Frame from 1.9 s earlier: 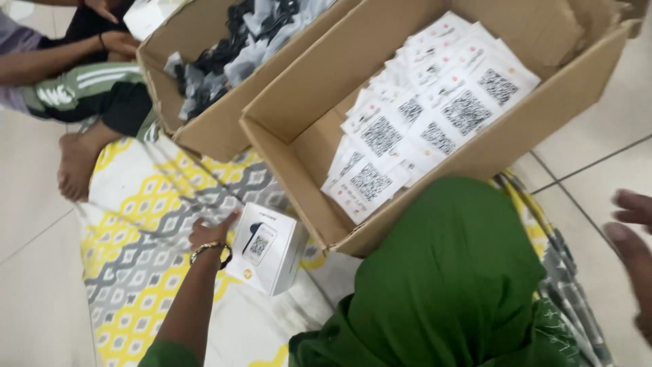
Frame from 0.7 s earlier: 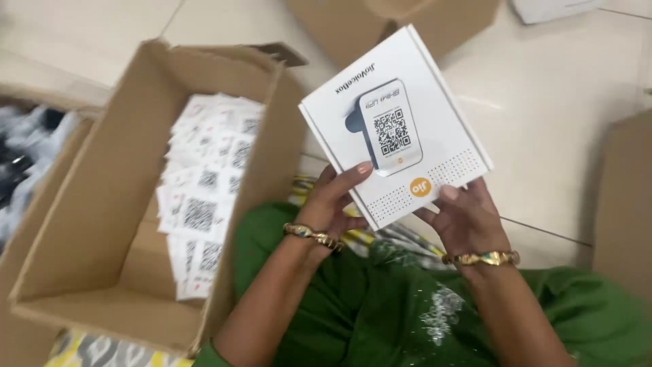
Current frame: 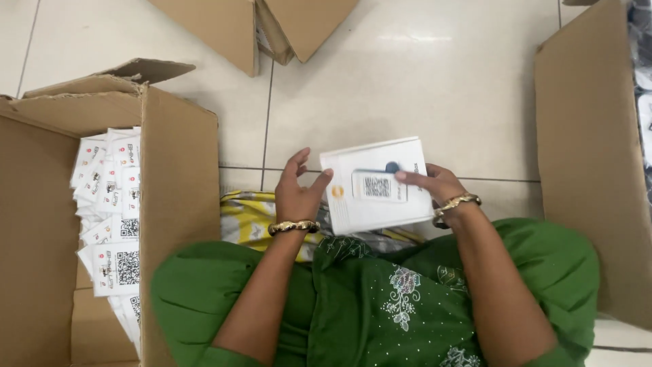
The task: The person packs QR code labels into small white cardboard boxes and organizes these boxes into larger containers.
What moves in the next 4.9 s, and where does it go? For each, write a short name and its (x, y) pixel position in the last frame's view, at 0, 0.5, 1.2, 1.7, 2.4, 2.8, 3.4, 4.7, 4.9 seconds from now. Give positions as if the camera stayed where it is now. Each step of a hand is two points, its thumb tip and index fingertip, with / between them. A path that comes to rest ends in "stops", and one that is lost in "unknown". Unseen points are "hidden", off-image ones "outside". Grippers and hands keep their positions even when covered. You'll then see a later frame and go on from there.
white JioVoiceBox box: (377, 186) (372, 180) (380, 188) (373, 172) (382, 174) (385, 169) (371, 159) (380, 148) (380, 148)
left hand: (342, 183)/(314, 154) (346, 194)/(314, 156) (354, 227)/(333, 161) (359, 205)/(342, 157) (358, 212)/(347, 159) (351, 209)/(344, 158) (349, 204)/(356, 163) (498, 280)/(514, 248) (498, 282)/(513, 251)
right hand: (396, 189)/(401, 173) (399, 198)/(405, 214) (404, 228)/(406, 214) (418, 224)/(407, 219) (437, 69)/(460, 49) (379, 204)/(375, 182) (377, 175)/(369, 159) outside outside

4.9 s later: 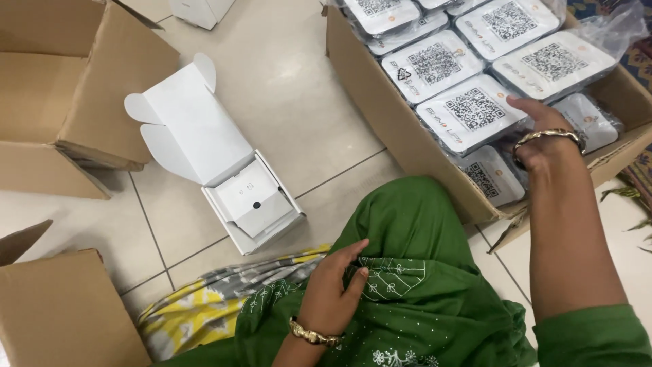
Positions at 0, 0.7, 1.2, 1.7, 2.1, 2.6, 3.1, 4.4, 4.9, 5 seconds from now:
white JioVoiceBox box: (253, 202) (253, 202) (253, 202) (242, 225) (240, 220) (254, 228) (261, 242) (260, 240) (259, 230) (257, 231)
plastic-wrapped QR speaker device: (472, 112) (468, 155) (271, 273) (243, 225) (239, 220) (255, 229) (263, 244) hidden hidden hidden
left hand: (366, 272)/(364, 241) (282, 283)/(279, 240) (230, 241)/(248, 236) (241, 240)/(207, 216) (254, 270)/(199, 217) (260, 278)/(220, 214) (201, 220)/(185, 212) (208, 291)/(218, 230) (232, 269)/(208, 240) (246, 271)/(231, 267)
right hand: (512, 103)/(512, 103) (500, 153)/(509, 120) (270, 223)/(273, 197) (256, 204)/(265, 178) (278, 244)/(257, 176) (290, 265)/(263, 189) (265, 168)/(283, 162) (306, 248)/(273, 214) (295, 241)/(304, 215) (290, 258)/(306, 239)

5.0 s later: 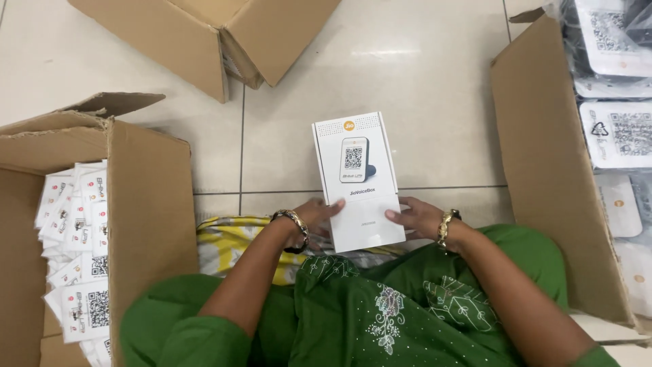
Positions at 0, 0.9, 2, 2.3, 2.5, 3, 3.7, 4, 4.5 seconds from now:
white JioVoiceBox box: (356, 173) (357, 174) (353, 152) (374, 145) (388, 118) outside hidden hidden hidden
left hand: (342, 203)/(321, 195) (346, 235)/(327, 217) (329, 191)/(343, 154) (344, 192)/(351, 145) (354, 160)/(364, 118) (388, 21)/outside (120, 321)/(92, 303) outside outside
right hand: (388, 210)/(399, 200) (384, 233)/(395, 204) (371, 188)/(358, 158) (378, 185)/(358, 156) (391, 160)/(369, 135) outside (344, 174)/(331, 155) outside outside

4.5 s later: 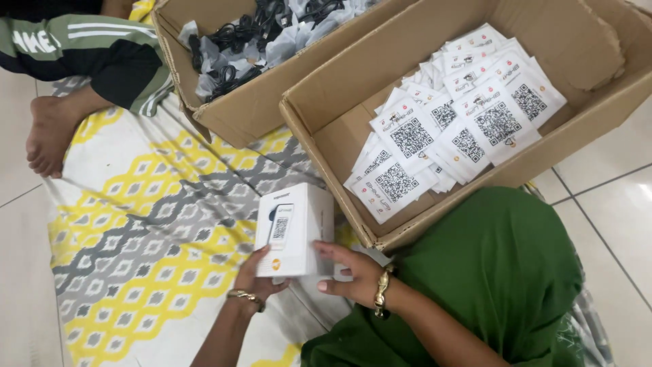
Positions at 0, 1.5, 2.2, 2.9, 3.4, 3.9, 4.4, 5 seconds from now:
white JioVoiceBox box: (293, 231) outside outside outside outside outside stops
left hand: (265, 247)/(274, 244) (619, 256)/outside (623, 297)/outside (614, 284)/outside (614, 279)/outside outside unknown
right hand: (321, 288)/(325, 239) outside outside outside outside outside unknown

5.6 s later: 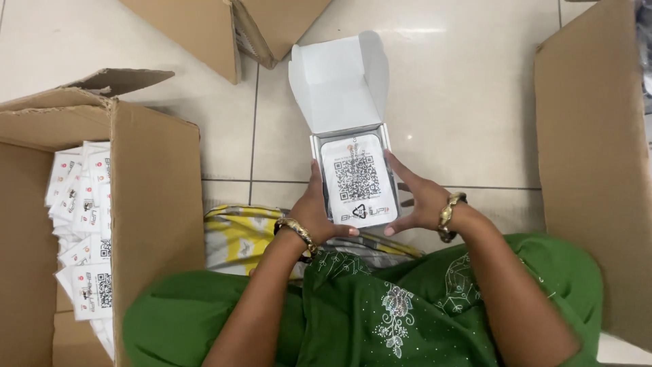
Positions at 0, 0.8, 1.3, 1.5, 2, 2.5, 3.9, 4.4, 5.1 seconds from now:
white JioVoiceBox box: (354, 175) (375, 181) (356, 191) (356, 191) (356, 191) (356, 191) (354, 169) (348, 172) (343, 173)
plastic-wrapped QR speaker device with recycling mark: (358, 179) (364, 187) (318, 240) (318, 240) hidden hidden hidden hidden hidden
QR code label card: (93, 292) (93, 292) (121, 294) (112, 291) (298, 178) (342, 173) (348, 188) (348, 188) hidden
left hand: (358, 229)/(315, 158) (357, 218)/(331, 171) (131, 298)/(68, 303) (104, 297)/(67, 307) (312, 235)/(295, 212) (350, 212)/(330, 169) (322, 173)/(277, 148) (320, 175)/(298, 124) (284, 189)/(300, 155)
right hand: (385, 235)/(389, 147) (383, 210)/(395, 142) (135, 278)/(112, 254) (145, 281)/(122, 252) (335, 204)/(338, 171) (367, 182)/(376, 160) (386, 154)/(389, 111) (379, 165)/(381, 117) (396, 166)/(388, 145)

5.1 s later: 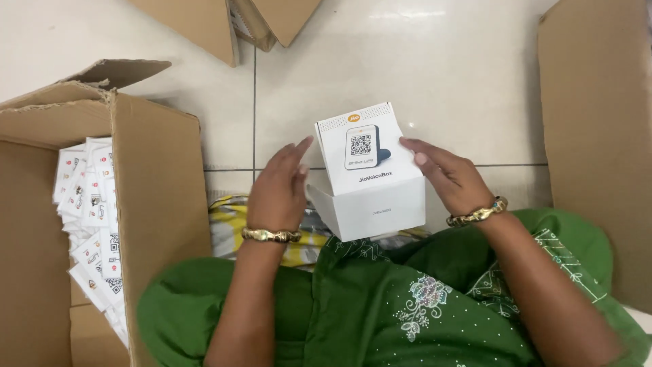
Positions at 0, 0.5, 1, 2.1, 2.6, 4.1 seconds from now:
white JioVoiceBox box: (365, 168) (370, 173) (363, 167) (415, 143) hidden hidden
left hand: (300, 186)/(318, 150) (362, 219)/(340, 212) (356, 221)/(340, 203) (392, 177)/(406, 152) (339, 202)/(339, 157) outside
right hand: (420, 160)/(410, 138) (400, 215)/(406, 201) (397, 220)/(400, 186) (429, 192)/(421, 160) (430, 163)/(426, 138) outside

